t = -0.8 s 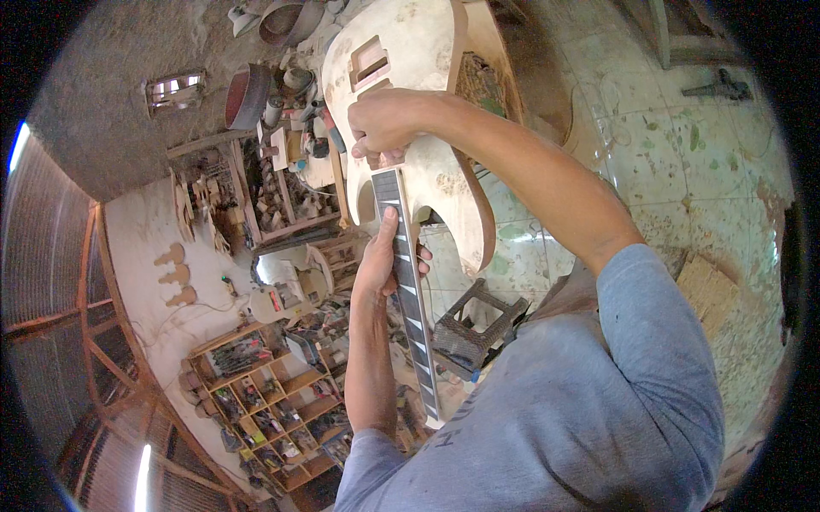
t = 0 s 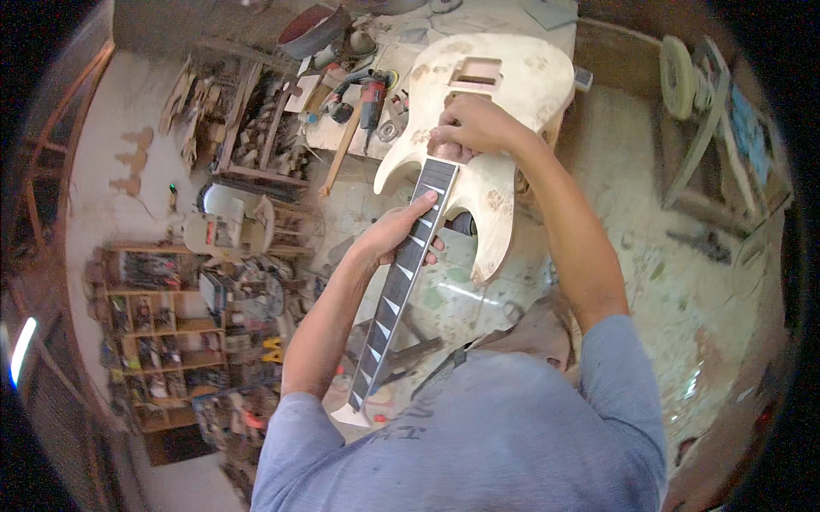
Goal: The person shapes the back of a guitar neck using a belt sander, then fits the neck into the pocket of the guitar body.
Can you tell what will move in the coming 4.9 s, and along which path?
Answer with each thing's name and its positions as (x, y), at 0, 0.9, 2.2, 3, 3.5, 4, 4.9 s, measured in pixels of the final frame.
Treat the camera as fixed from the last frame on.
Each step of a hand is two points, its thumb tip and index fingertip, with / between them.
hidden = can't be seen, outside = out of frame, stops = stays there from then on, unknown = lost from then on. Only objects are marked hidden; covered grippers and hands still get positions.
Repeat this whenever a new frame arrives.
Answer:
unfinished wooden guitar body: (477, 109) (478, 108) (474, 119) (474, 119) (474, 119) (475, 113) (399, 56)
guitar neck with dark fretboard: (400, 284) (409, 287) (355, 255) (316, 190) (311, 184) (302, 174) (279, 217)
left hand: (431, 191)/(438, 224) (445, 185)/(450, 227) (347, 243)/(369, 241) (293, 183)/(323, 177) (279, 165)/(316, 170) (283, 153)/(301, 153) (260, 210)/(277, 204)
right hand: (435, 134)/(446, 142) (449, 149)/(461, 142) (605, 211)/(592, 208) (510, 279)/(505, 287) (561, 288)/(549, 290) (523, 247)/(561, 231) (408, 112)/(422, 109)

